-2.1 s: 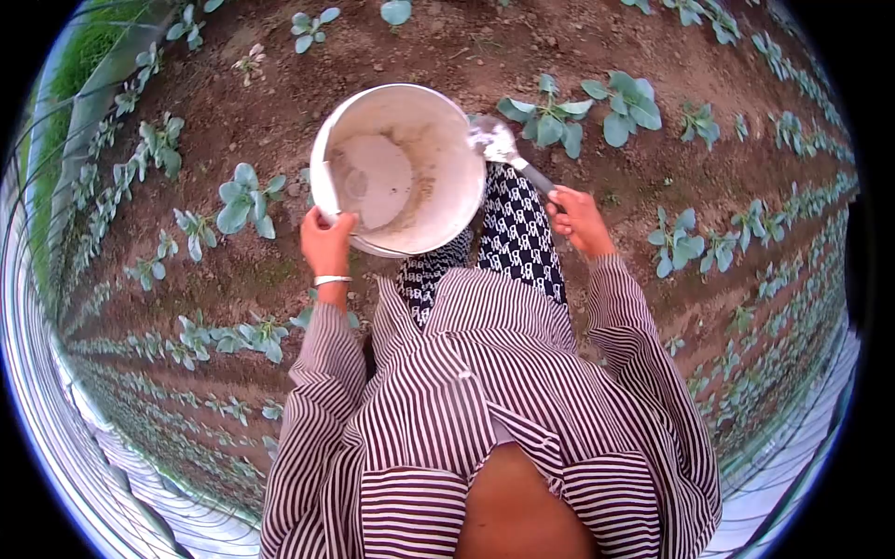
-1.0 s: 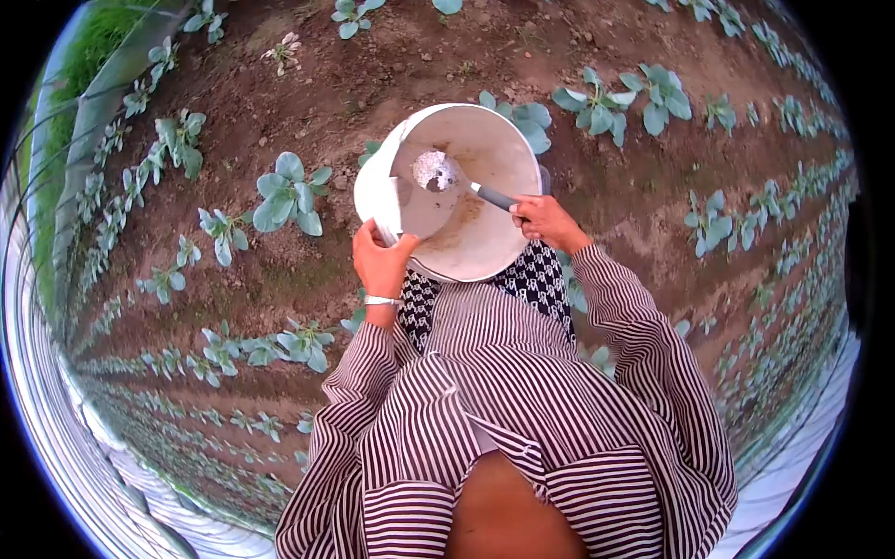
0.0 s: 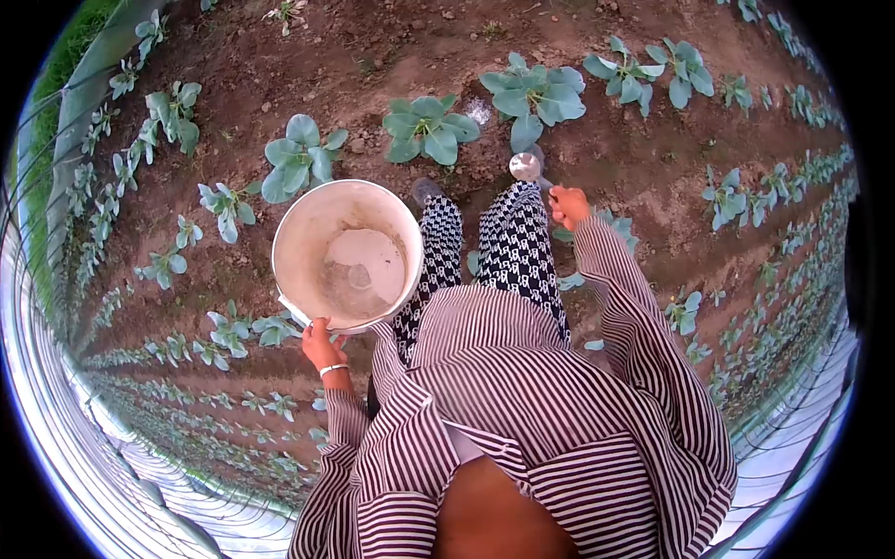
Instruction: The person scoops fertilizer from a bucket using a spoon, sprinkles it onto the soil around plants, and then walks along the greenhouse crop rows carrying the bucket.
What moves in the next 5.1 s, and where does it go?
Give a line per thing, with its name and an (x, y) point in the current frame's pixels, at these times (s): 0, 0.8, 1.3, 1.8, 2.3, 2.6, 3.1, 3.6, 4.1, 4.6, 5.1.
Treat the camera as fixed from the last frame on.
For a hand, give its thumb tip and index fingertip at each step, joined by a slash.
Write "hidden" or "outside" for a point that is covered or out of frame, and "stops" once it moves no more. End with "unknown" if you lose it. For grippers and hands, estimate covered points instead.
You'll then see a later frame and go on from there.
white plastic bucket: (347, 256) (340, 179) (374, 171) (358, 204) (318, 221) (306, 221) (309, 212) (353, 224) (307, 228) (263, 246) (244, 286)
metal spoon with gray handle: (541, 183) (565, 168) (445, 181) (398, 195) (357, 203) (317, 186) (350, 210) (390, 196) (332, 205) (329, 249) (384, 195)
left hand: (321, 318)/(322, 318) (300, 238)/(292, 236) (315, 229)/(294, 216) (293, 261)/(275, 243) (279, 267)/(259, 254) (268, 278)/(251, 268) (277, 272)/(256, 261) (317, 287)/(284, 263) (272, 274)/(252, 259) (239, 291)/(230, 287) (225, 330)/(224, 329)
right hand: (552, 189)/(552, 196) (583, 191)/(579, 194) (489, 205)/(486, 212) (419, 209)/(422, 221) (379, 220)/(381, 227) (344, 188)/(351, 200) (361, 216)/(368, 229) (393, 206)/(404, 215) (360, 224)/(361, 230) (358, 274)/(357, 270) (389, 200)/(392, 207)

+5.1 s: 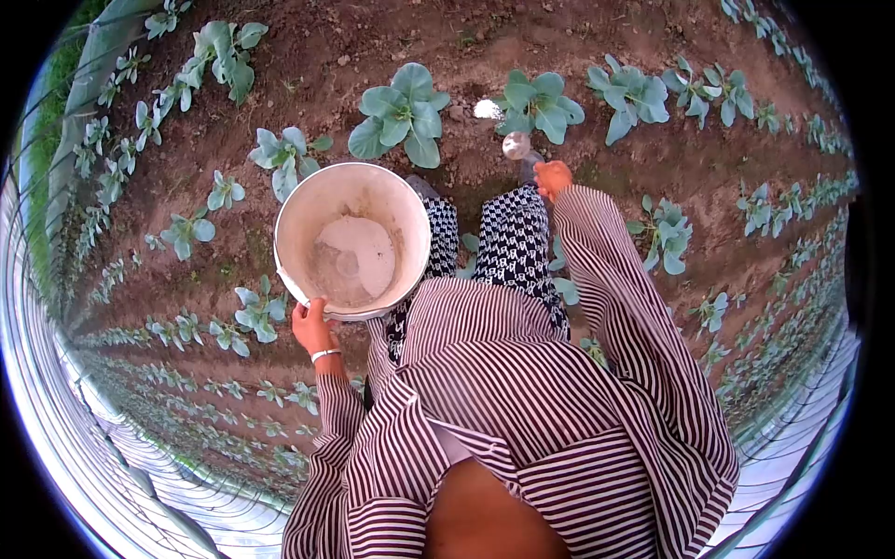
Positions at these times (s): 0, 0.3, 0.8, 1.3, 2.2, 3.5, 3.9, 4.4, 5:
white plastic bucket: (352, 240) (333, 236) (313, 217) (324, 175) (357, 203) (225, 272) (215, 270) (203, 257) (194, 235)
metal spoon with gray handle: (530, 158) (548, 172) (554, 179) (545, 162) (388, 174) (345, 196) (358, 205) (342, 208) (260, 195)
left hand: (319, 298)/(312, 297) (303, 294)/(302, 293) (281, 269)/(275, 268) (277, 235)/(276, 234) (319, 269)/(288, 246) (205, 315)/(205, 312) (201, 312)/(205, 312) (187, 297)/(189, 296) (177, 277)/(178, 274)
right hand: (536, 164)/(537, 172) (560, 185)/(559, 190) (569, 212)/(565, 214) (566, 200)/(562, 199) (397, 183)/(405, 192) (349, 199)/(353, 205) (370, 219)/(371, 224) (355, 233)/(356, 234) (278, 220)/(279, 217)

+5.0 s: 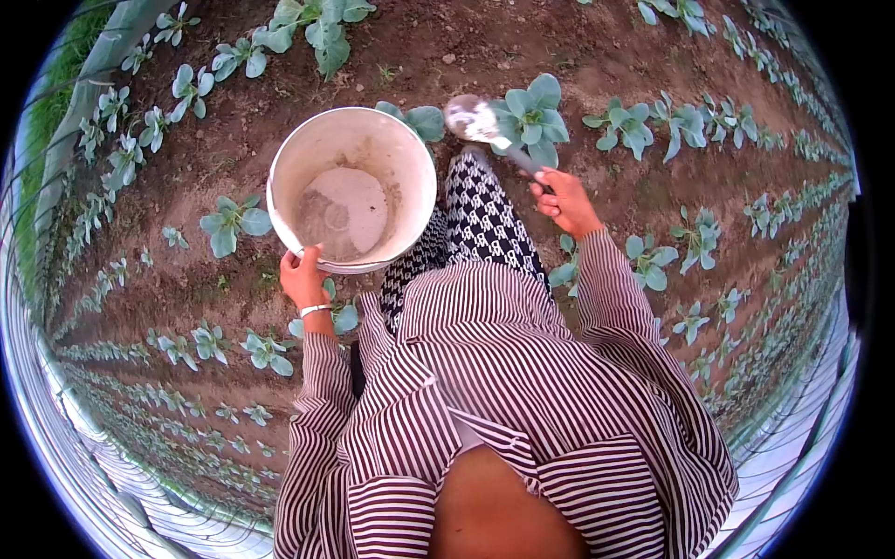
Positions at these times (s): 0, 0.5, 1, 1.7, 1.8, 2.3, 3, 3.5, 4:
white plastic bucket: (351, 190) (404, 191) (298, 222) (238, 267) (239, 276) (228, 290) (210, 262) (214, 241) (204, 250)
metal spoon with gray handle: (508, 148) (433, 191) (334, 196) (315, 237) (324, 225) (372, 220) (370, 231) (292, 209) (266, 238)
left hand: (313, 246)/(302, 245) (367, 246)/(334, 230) (272, 271)/(249, 252) (216, 309)/(211, 306) (217, 319)/(212, 318) (210, 332)/(213, 333) (189, 300)/(188, 299) (192, 284)/(190, 279) (186, 295)/(174, 283)
right hand: (540, 176)/(529, 176) (438, 198)/(440, 205) (359, 208)/(359, 216) (337, 259)/(337, 259) (345, 244)/(346, 250) (382, 231)/(381, 236) (380, 250)/(381, 254) (312, 238)/(313, 242) (267, 242)/(278, 252)

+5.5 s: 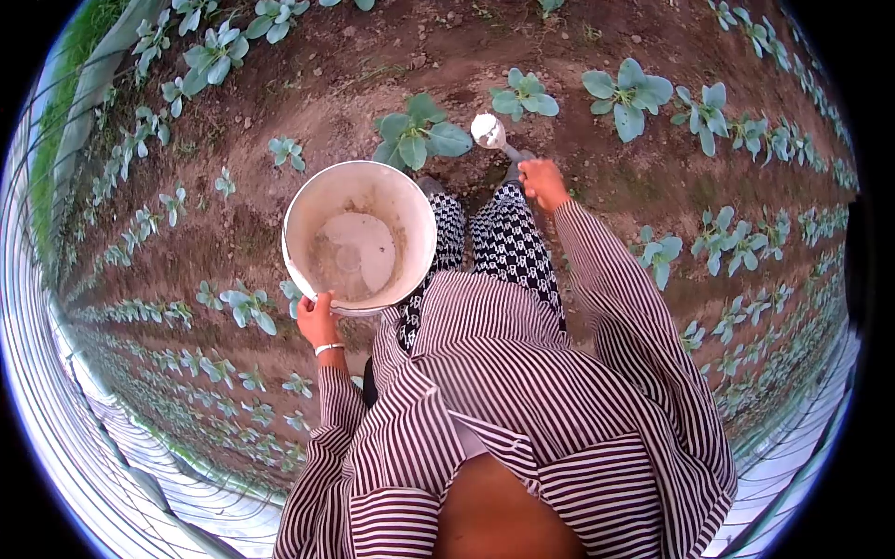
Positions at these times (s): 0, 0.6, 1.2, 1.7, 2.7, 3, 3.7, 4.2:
white plastic bucket: (359, 238) (324, 233) (321, 185) (316, 196) (303, 246) (306, 246) (322, 183) (273, 183)
metal spoon with gray handle: (508, 151) (563, 169) (541, 143) (525, 105) (508, 152) (504, 147) (376, 179) (333, 157)
left hand: (323, 291)/(318, 291) (304, 286)/(304, 287) (289, 244)/(287, 244) (284, 262)/(282, 262) (289, 303)/(289, 304) (291, 304)/(291, 303) (295, 253)/(268, 245) (252, 239)/(231, 221)
right hand: (520, 164)/(520, 170) (575, 186)/(574, 190) (557, 160)/(555, 165) (552, 130)/(553, 138) (529, 170)/(534, 176) (524, 164)/(528, 169) (380, 180)/(386, 187) (347, 173)/(350, 176)

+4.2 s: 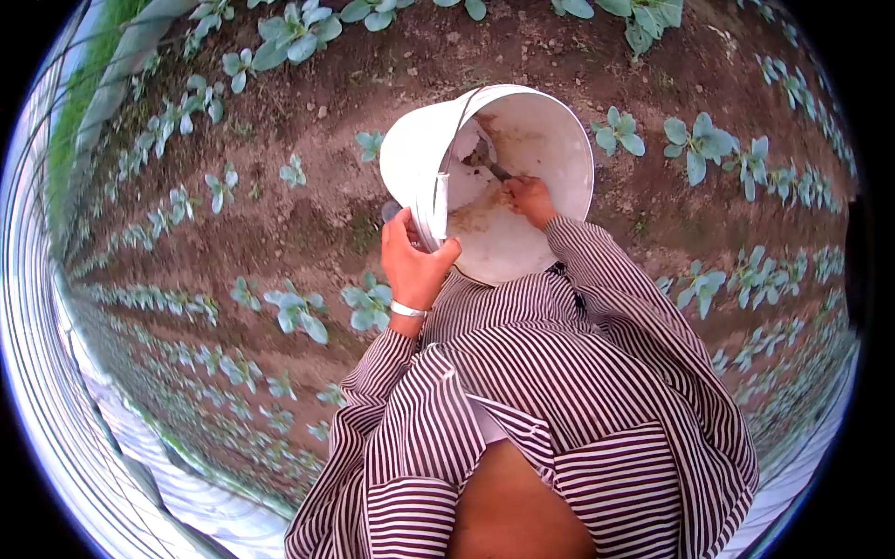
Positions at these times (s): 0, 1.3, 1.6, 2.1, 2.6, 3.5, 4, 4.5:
white plastic bucket: (487, 180) (284, 262) (272, 246) (289, 200) (291, 207) (256, 233) (220, 248) (211, 278)
metal spoon with gray handle: (489, 165) (454, 213) (463, 211) (469, 209) (346, 209) (280, 225) (271, 238) (319, 214)
left hand: (445, 240)/(409, 213) (259, 303)/(260, 303) (251, 286)/(255, 288) (252, 240)/(246, 237) (265, 245)/(247, 233) (236, 266)/(224, 257) (204, 282)/(200, 281) (196, 311)/(200, 312)
right hand: (506, 184)/(505, 188) (461, 222)/(460, 225) (476, 235)/(474, 238) (477, 237)/(476, 240) (353, 209)/(355, 217) (297, 248)/(303, 242) (282, 260)/(290, 253) (322, 218)/(324, 222)

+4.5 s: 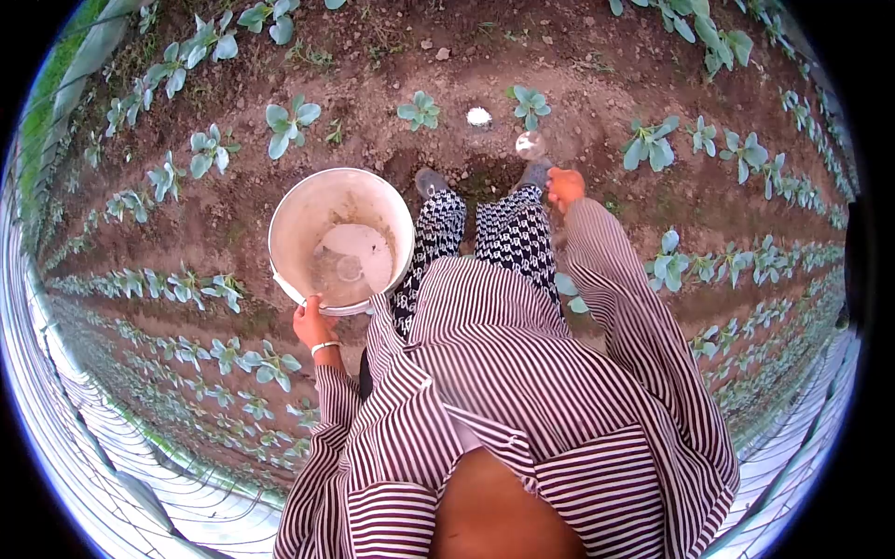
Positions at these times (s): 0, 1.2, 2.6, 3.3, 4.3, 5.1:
white plastic bucket: (341, 240) (348, 164) (244, 194) (212, 258) (206, 254) (199, 273)
metal spoon with gray handle: (543, 162) (428, 152) (299, 204) (302, 148) (214, 241) (196, 199)
left hand: (315, 296)/(313, 296) (316, 217)/(290, 218) (215, 238)/(205, 236) (198, 300)/(203, 301) (201, 292)/(207, 294) (202, 307)/(210, 308)
right hand: (549, 168)/(548, 172) (469, 166)/(467, 172) (320, 233)/(322, 230) (319, 174)/(324, 168) (228, 254)/(228, 238) (207, 211)/(211, 195)

